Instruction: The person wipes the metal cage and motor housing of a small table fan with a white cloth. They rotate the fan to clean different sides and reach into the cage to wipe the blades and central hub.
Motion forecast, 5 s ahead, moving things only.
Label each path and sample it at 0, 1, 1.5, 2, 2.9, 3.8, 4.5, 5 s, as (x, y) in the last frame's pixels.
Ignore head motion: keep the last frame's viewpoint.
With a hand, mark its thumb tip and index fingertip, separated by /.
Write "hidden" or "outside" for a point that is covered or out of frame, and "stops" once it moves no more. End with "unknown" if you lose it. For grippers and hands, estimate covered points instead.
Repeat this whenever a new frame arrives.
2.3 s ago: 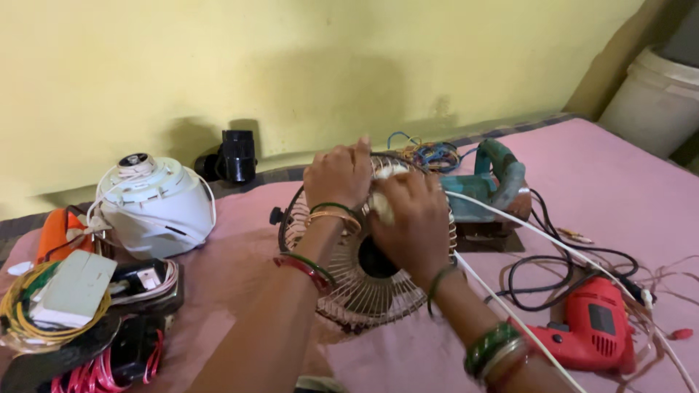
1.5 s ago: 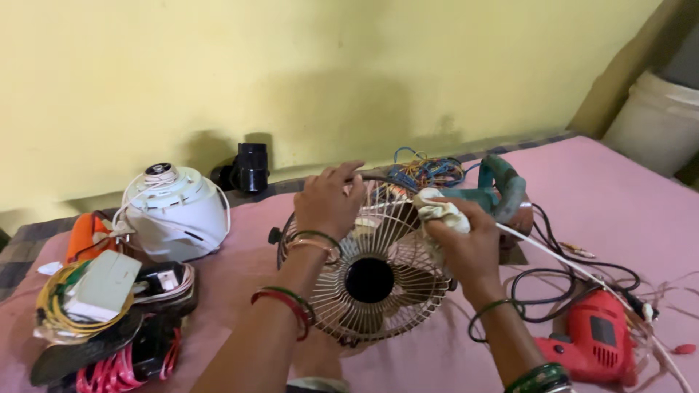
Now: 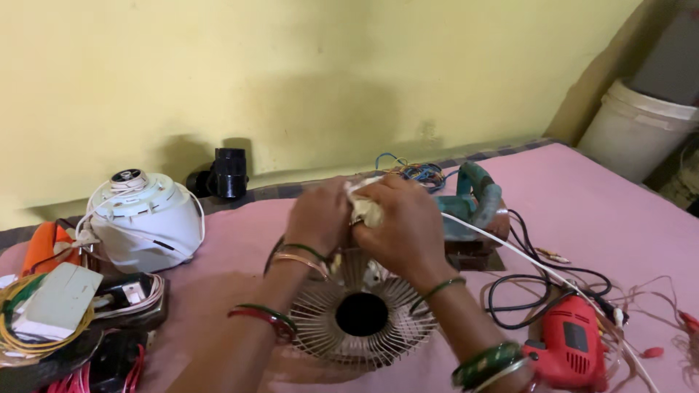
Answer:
small wire-cage table fan: (359, 293) (328, 264) (326, 269) (329, 265) (358, 265) (381, 274) (345, 269) (318, 288)
white cloth: (365, 207) (410, 238) (389, 232) (365, 240) (412, 233) (428, 194) (408, 254) (302, 214)
left hand: (345, 190)/(342, 194) (336, 173)/(334, 182) (339, 174)/(336, 180) (344, 179)/(334, 177) (361, 196)/(348, 178) (396, 205)/(395, 186) (367, 182)/(349, 187) (287, 189)/(284, 190)
right hand: (365, 220)/(361, 196) (404, 250)/(406, 231) (366, 252)/(370, 230) (352, 258)/(361, 234) (404, 239)/(415, 219) (412, 196)/(417, 194) (403, 257)/(404, 246) (301, 221)/(307, 193)

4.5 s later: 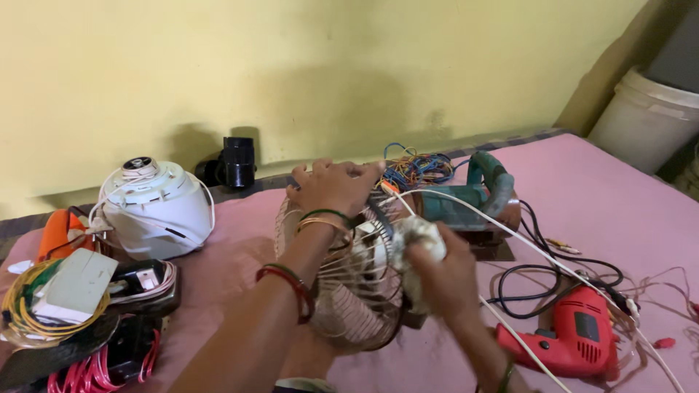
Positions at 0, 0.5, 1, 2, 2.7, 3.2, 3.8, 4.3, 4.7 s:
small wire-cage table fan: (354, 262) (327, 281) (353, 293) (325, 258) (324, 247) (330, 247) (324, 247) (320, 250) (329, 249)
white cloth: (417, 247) (311, 207) (373, 171) (328, 223) (326, 252) (348, 240) (349, 226) (408, 263) (401, 282)
left hand: (376, 175)/(357, 180) (295, 182)/(291, 183) (365, 221)/(354, 182) (311, 177)/(317, 171) (330, 180)/(325, 162) (332, 182)/(321, 164) (325, 189)/(307, 171) (312, 199)/(300, 178) (323, 194)/(316, 174)
right hand: (413, 250)/(413, 239) (310, 214)/(315, 186) (365, 175)/(375, 163) (324, 248)/(325, 223) (320, 286)/(311, 257) (342, 253)/(344, 227) (353, 219)/(360, 207) (405, 228)/(392, 239) (406, 245)/(384, 251)

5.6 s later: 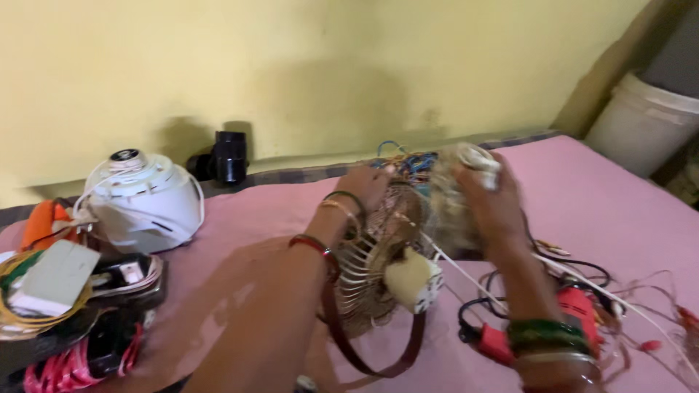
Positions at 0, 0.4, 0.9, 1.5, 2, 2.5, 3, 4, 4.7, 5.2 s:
small wire-cage table fan: (377, 260) (370, 264) (366, 260) (365, 263) (368, 272) (364, 267) (377, 268) (413, 261) stops
white cloth: (459, 191) (399, 185) (399, 189) (394, 185) (388, 192) (373, 202) (385, 205) (377, 210) (395, 211) (384, 202)
left hand: (390, 171)/(386, 184) (382, 179)/(379, 183) (380, 174)/(382, 175) (381, 148)/(377, 177) (377, 153)/(392, 180) (381, 135)/(386, 151) (373, 182)/(390, 180) (365, 199)/(377, 198) (372, 187)/(383, 183) (371, 189)/(385, 190)
right hand: (461, 176)/(466, 169) (396, 197)/(399, 172) (388, 214)/(393, 189) (380, 200)/(388, 185) (376, 200)/(387, 191) (369, 215)/(372, 195) (388, 219)/(391, 186) (380, 222)/(381, 201) (411, 212)/(395, 202) (392, 200)/(384, 186)

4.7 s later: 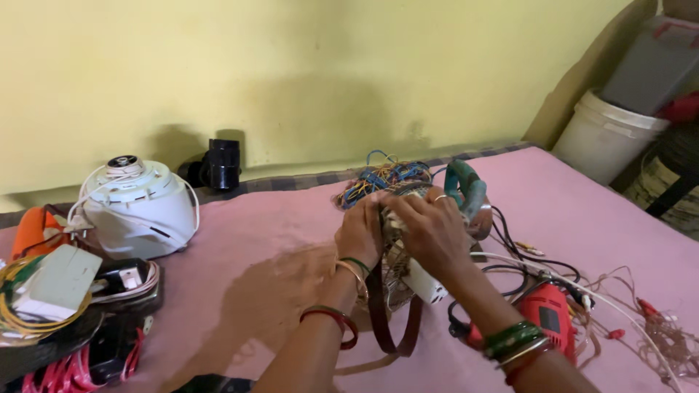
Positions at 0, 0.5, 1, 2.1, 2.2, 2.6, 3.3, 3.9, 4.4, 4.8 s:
small wire-cage table fan: (402, 262) (404, 266) (406, 257) (394, 269) (391, 273) (390, 277) (393, 264) (391, 261) (382, 262) (373, 259)
white cloth: (393, 222) (384, 213) (397, 231) (406, 191) (398, 196) (406, 219) (414, 192) (425, 201) (422, 231) (379, 235)
left hand: (370, 199)/(379, 197) (370, 201)/(381, 202) (369, 197)/(376, 206) (392, 192)/(370, 193) (380, 196)/(366, 193) (376, 201)/(364, 197) (388, 186)/(386, 190) (380, 201)/(375, 198) (397, 182)/(384, 199) (354, 161)/(369, 181)
right hand: (408, 222)/(394, 213) (391, 211)/(384, 198) (397, 236)/(389, 218) (412, 191)/(408, 168) (405, 202)/(403, 176) (412, 238)/(411, 209) (403, 205)/(407, 188) (419, 202)/(417, 183) (418, 243)/(427, 217) (383, 258)/(385, 225)

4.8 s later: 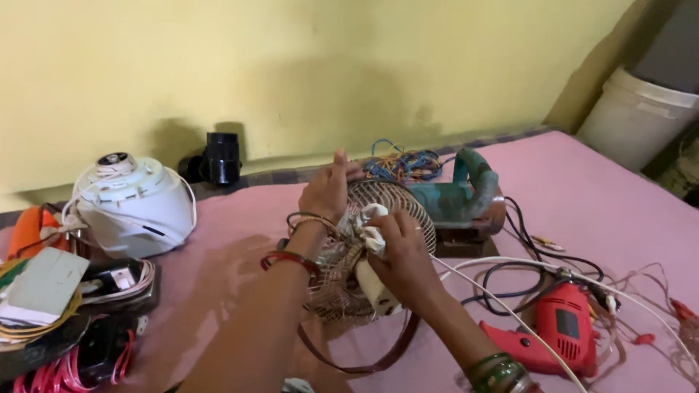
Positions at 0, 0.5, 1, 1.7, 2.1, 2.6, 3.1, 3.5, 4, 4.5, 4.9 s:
small wire-cage table fan: (363, 253) (372, 260) (372, 257) (379, 252) (379, 251) (379, 253) (379, 250) (378, 251) (374, 247) (374, 257) (378, 257)
white cloth: (366, 229) (386, 255) (381, 254) (372, 253) (370, 250) (392, 258) (393, 259) (399, 257) (403, 225) (385, 188) (420, 200)
left hand: (338, 149)/(358, 169) (377, 177)/(378, 176) (379, 190)/(383, 175) (389, 181)/(394, 173) (391, 184)/(394, 172) (389, 186)/(392, 172) (393, 185)/(395, 171) (388, 185)/(391, 173) (373, 179)/(373, 170) (370, 184)/(359, 183) (380, 176)/(363, 190)
right hand: (370, 253)/(371, 218) (388, 262)/(374, 250) (386, 263)/(376, 246) (387, 262)/(373, 253) (386, 260)/(375, 249) (396, 258)/(386, 247) (397, 256)/(385, 243) (399, 255)/(393, 241) (400, 244)/(399, 220) (381, 201)/(384, 183) (411, 200)/(415, 181)

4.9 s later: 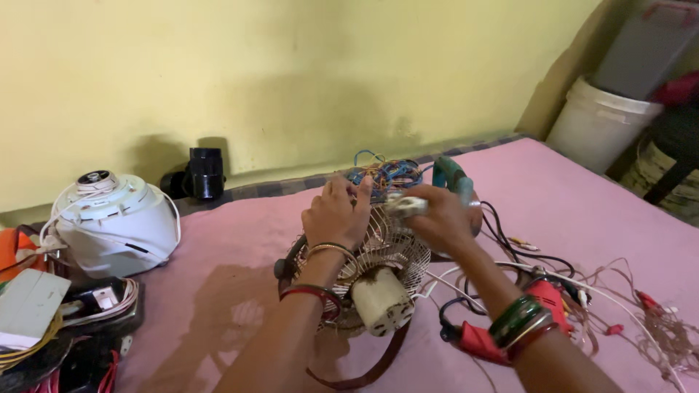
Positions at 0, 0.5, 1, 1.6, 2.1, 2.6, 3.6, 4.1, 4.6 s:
small wire-cage table fan: (366, 264) (361, 266) (359, 262) (354, 262) (346, 262) (350, 261) (356, 260) (350, 261) (346, 263)
white cloth: (405, 207) (425, 216) (388, 258) (380, 220) (364, 213) (365, 203) (372, 255) (367, 245) (367, 236)
left hand: (366, 184)/(350, 198) (350, 187)/(345, 193) (373, 191)/(373, 196) (368, 182)/(364, 189) (350, 170)/(356, 185) (354, 168)/(348, 189) (362, 168)/(357, 186) (354, 174)/(351, 188) (348, 175)/(355, 189)
right hand: (397, 208)/(400, 189) (406, 205)/(407, 194) (397, 272)/(395, 249) (381, 225)/(385, 209) (367, 216)/(364, 207) (366, 207)/(367, 195) (371, 263)/(365, 248) (361, 248)/(359, 234) (364, 240)/(364, 225)

